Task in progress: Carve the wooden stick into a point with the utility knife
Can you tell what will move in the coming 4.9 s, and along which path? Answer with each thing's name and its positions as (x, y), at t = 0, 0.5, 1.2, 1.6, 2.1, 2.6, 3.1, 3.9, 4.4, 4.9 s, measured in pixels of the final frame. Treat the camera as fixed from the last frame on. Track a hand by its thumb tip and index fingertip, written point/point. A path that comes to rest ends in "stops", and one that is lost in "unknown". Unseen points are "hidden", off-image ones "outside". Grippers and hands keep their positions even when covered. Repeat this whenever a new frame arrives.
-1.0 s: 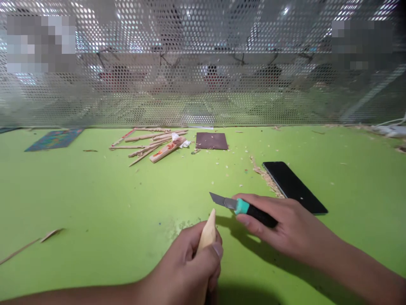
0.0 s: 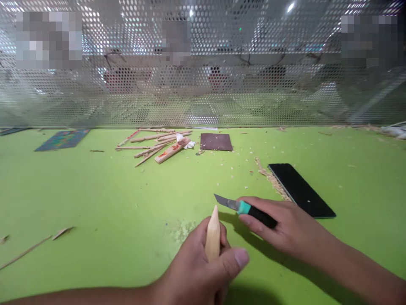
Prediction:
black and teal utility knife: (246, 208) (246, 209) (246, 215) (243, 229) (242, 224) (244, 225) (246, 204) (244, 218) (247, 215) (244, 224)
left hand: (245, 246)/(225, 247) (244, 251)/(228, 250) (243, 245)/(226, 245) (238, 233)/(230, 247) (235, 227)/(223, 253) (239, 231)/(229, 254) (239, 229)/(230, 253) (241, 233)/(235, 248) (240, 229)/(231, 247) (239, 228)/(223, 253)
right hand: (241, 215)/(233, 206) (241, 214)/(233, 205) (242, 222)/(234, 216) (239, 239)/(235, 235) (238, 232)/(229, 216) (241, 234)/(232, 221) (242, 212)/(235, 200) (241, 220)/(233, 207) (242, 223)/(233, 212) (240, 235)/(232, 221)

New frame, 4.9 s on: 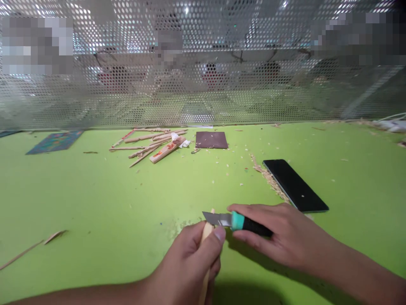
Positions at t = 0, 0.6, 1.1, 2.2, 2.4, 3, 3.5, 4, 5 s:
black and teal utility knife: (239, 221) (242, 207) (238, 225) (238, 233) (236, 232) (241, 212) (236, 225) (240, 201) (239, 220)
left hand: (232, 225)/(218, 251) (220, 218)/(220, 252) (230, 226)/(216, 265) (235, 236)/(218, 284) (231, 231)/(217, 283) (229, 230)/(218, 275) (231, 227)/(219, 272) (238, 244)/(220, 267) (237, 241)/(226, 244)
right hand: (234, 232)/(228, 219) (237, 215)/(229, 202) (234, 238)/(227, 222) (233, 246)/(225, 223) (233, 246)/(223, 219) (235, 219)/(228, 206) (232, 230)/(225, 215) (234, 209)/(231, 200) (234, 232)/(242, 232)

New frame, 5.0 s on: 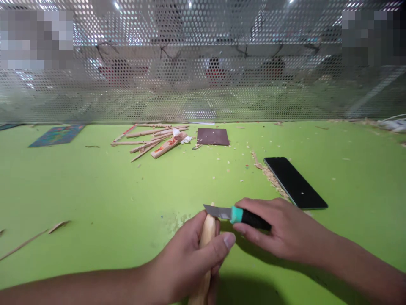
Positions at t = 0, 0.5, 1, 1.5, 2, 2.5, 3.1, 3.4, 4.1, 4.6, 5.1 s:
black and teal utility knife: (238, 215) (236, 221) (238, 227) (239, 206) (239, 229) (242, 197) (240, 204) (241, 203) (243, 204) (237, 223) (239, 211)
left hand: (236, 234)/(225, 237) (232, 228)/(221, 246) (235, 234)/(222, 241) (231, 223)/(223, 242) (237, 234)/(228, 241) (233, 226)/(224, 247) (223, 232)/(222, 239) (235, 236)/(223, 235) (231, 234)/(221, 238) (228, 232)/(222, 238) (227, 229)/(222, 245)
right hand: (233, 227)/(241, 227) (232, 231)/(237, 227) (232, 238)/(244, 238) (233, 219)/(232, 212) (232, 240)/(245, 243) (235, 207)/(232, 202) (234, 212)/(233, 208) (235, 211)/(235, 209) (237, 213)/(234, 208) (233, 232)/(232, 225) (235, 221)/(233, 213)

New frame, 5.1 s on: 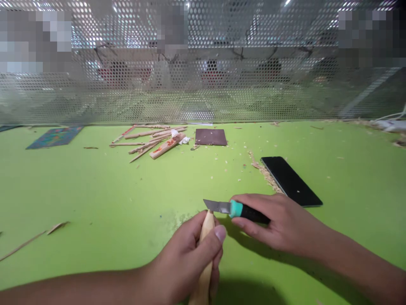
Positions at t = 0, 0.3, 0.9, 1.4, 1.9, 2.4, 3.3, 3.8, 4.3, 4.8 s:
black and teal utility knife: (237, 209) (234, 224) (239, 199) (241, 198) (239, 200) (235, 224) (233, 220) (237, 206) (234, 223) (239, 203)
left hand: (225, 227)/(220, 244) (231, 234)/(224, 239) (232, 234)/(220, 243) (233, 231)/(219, 240) (236, 234)/(220, 241) (238, 239)/(222, 240) (231, 227)/(218, 252) (234, 229)/(221, 242) (236, 230)/(221, 248) (230, 225)/(223, 242)
right hand: (233, 220)/(231, 212) (230, 235)/(230, 227) (235, 208)/(232, 202) (235, 206)/(233, 203) (234, 209)/(234, 205) (233, 234)/(242, 236) (231, 226)/(230, 219) (234, 215)/(234, 213) (234, 234)/(235, 232) (238, 210)/(233, 204)

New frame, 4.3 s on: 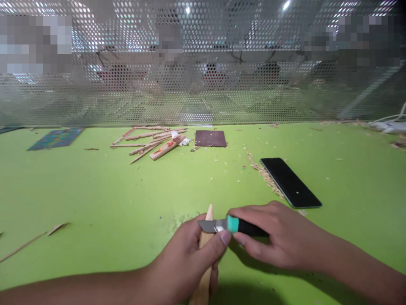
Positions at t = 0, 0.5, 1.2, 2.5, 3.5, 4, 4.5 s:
black and teal utility knife: (234, 225) (239, 204) (237, 199) (234, 214) (234, 222) (235, 220) (238, 204)
left hand: (235, 230)/(221, 249) (229, 226)/(223, 244) (228, 225)/(217, 249) (226, 222)/(216, 258) (232, 229)/(216, 262) (230, 226)/(216, 256) (231, 224)/(218, 249)
right hand: (234, 235)/(235, 234) (237, 211)/(233, 205) (235, 208)/(232, 203) (231, 221)/(231, 219) (230, 232)/(231, 228) (231, 228)/(233, 228) (235, 210)/(231, 205)

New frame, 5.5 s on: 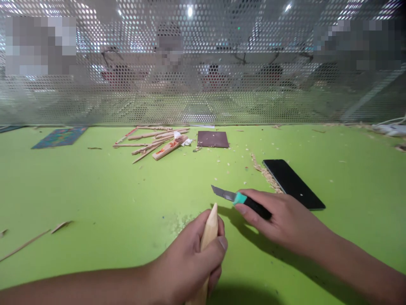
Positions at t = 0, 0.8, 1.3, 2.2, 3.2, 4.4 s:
pointed pale wooden stick: (206, 252) (205, 253) (203, 254) (203, 252) (205, 251) (229, 278)
black and teal utility knife: (242, 199) (238, 227) (239, 211) (238, 211) (241, 201) (236, 196)
left hand: (232, 234)/(222, 240) (239, 235)/(221, 244) (234, 229)/(222, 249) (228, 224)/(217, 258) (225, 224)/(220, 241) (260, 291)/(245, 251)
right hand: (237, 206)/(235, 202) (234, 239)/(244, 240) (235, 219)/(236, 218) (235, 221)/(232, 217) (237, 209)/(232, 203) (233, 194)/(228, 211)

